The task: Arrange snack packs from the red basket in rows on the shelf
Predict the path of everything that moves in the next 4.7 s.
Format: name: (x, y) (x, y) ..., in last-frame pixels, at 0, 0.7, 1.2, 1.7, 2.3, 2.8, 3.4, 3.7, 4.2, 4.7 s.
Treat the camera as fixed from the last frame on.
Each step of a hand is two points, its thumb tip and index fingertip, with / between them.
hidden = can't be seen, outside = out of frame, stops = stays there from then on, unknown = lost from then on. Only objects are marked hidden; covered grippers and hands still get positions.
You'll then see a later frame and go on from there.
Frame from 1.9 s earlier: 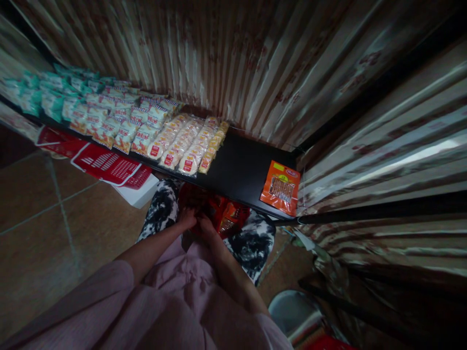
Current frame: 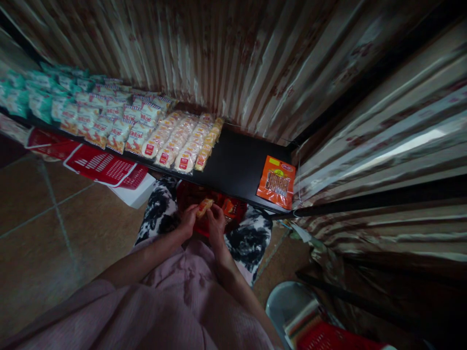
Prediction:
small yellow-orange snack pack: (204, 207) (202, 205) (203, 201) (208, 201) (209, 200) (213, 194) (218, 179) (221, 174) (227, 158) (233, 141)
right hand: (209, 209)/(211, 205) (210, 211)/(205, 207) (207, 210)/(204, 205) (209, 210)/(212, 204) (211, 211)/(213, 205) (215, 206)/(217, 200) (220, 192)/(222, 186) (223, 187)/(224, 181) (227, 171)/(228, 166) (233, 153)/(234, 150)

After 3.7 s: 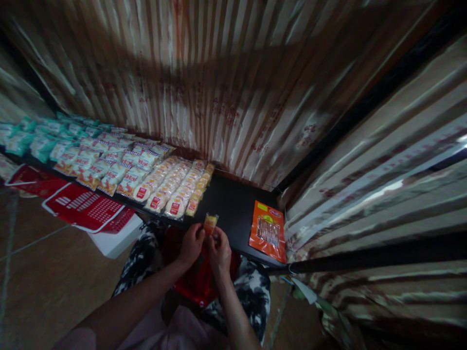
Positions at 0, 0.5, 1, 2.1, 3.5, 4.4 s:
small yellow-orange snack pack: (210, 225) (216, 208) (221, 192) (220, 174) (217, 173) (215, 173)
left hand: (204, 231)/(205, 227) (208, 217)/(210, 211) (217, 203)/(220, 197) (221, 183)/(221, 179) unknown
right hand: (212, 236)/(214, 229) (217, 217)/(217, 212) (222, 199)/(223, 195) (220, 181)/(223, 177) (220, 182)/(221, 178) (210, 228)/(206, 220)

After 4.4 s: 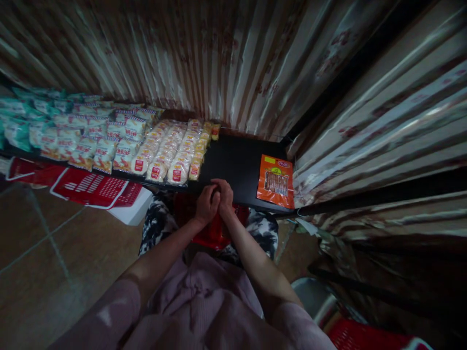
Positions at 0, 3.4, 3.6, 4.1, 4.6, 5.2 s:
left hand: (217, 193)/(219, 187) (195, 220)/(196, 217) (195, 222)/(192, 220) (193, 223)/(197, 224) unknown
right hand: (217, 189)/(211, 182) (197, 222)/(194, 217) (199, 225)/(198, 219) (202, 228)/(200, 222) (207, 226)/(206, 222) (205, 226)/(207, 213)

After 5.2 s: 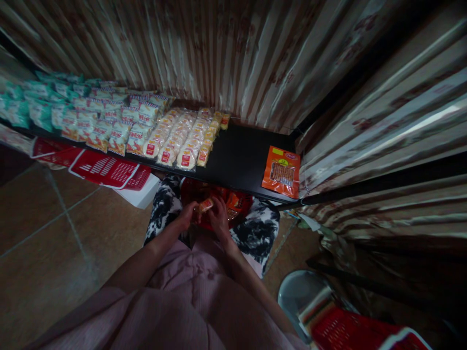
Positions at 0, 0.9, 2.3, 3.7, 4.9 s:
small yellow-orange snack pack: (205, 206) (204, 203) (209, 203) (211, 203) (221, 190)
left hand: (198, 205)/(204, 212) (193, 194)/(201, 209) (207, 204)/(208, 208) (207, 210)/(204, 207) (208, 199)/(213, 198)
right hand: (210, 209)/(212, 198) (209, 208)/(207, 204) (215, 207)/(209, 212) (211, 210)/(208, 208) (218, 200)/(225, 192)

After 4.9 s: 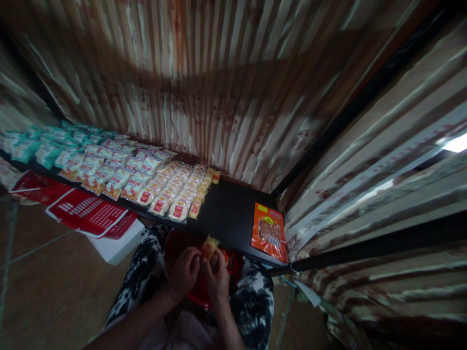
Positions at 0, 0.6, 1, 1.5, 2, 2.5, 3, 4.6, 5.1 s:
small yellow-orange snack pack: (209, 248) (218, 219) (218, 203) (219, 187) (217, 181) (217, 182) stops
left hand: (196, 258)/(200, 257) (209, 230)/(214, 224) (217, 216)/(219, 208) (226, 199)/(225, 192) (222, 192)/(221, 185) (221, 193)/(222, 187) (224, 200)/(226, 194) (185, 271)/(187, 264) (189, 269)/(189, 271)
right hand: (206, 259)/(213, 250) (218, 226)/(221, 221) (220, 210)/(220, 207) unknown

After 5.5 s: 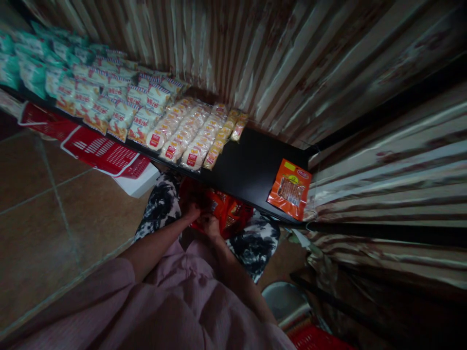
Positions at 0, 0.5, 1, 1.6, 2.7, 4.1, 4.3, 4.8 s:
right hand: (200, 218)/(200, 217) (205, 215)/(205, 209) (210, 212)/(211, 207) (214, 213)/(212, 209) (221, 214)/(216, 210) (213, 216)/(216, 212) (211, 218)/(215, 210) (211, 218)/(212, 211)

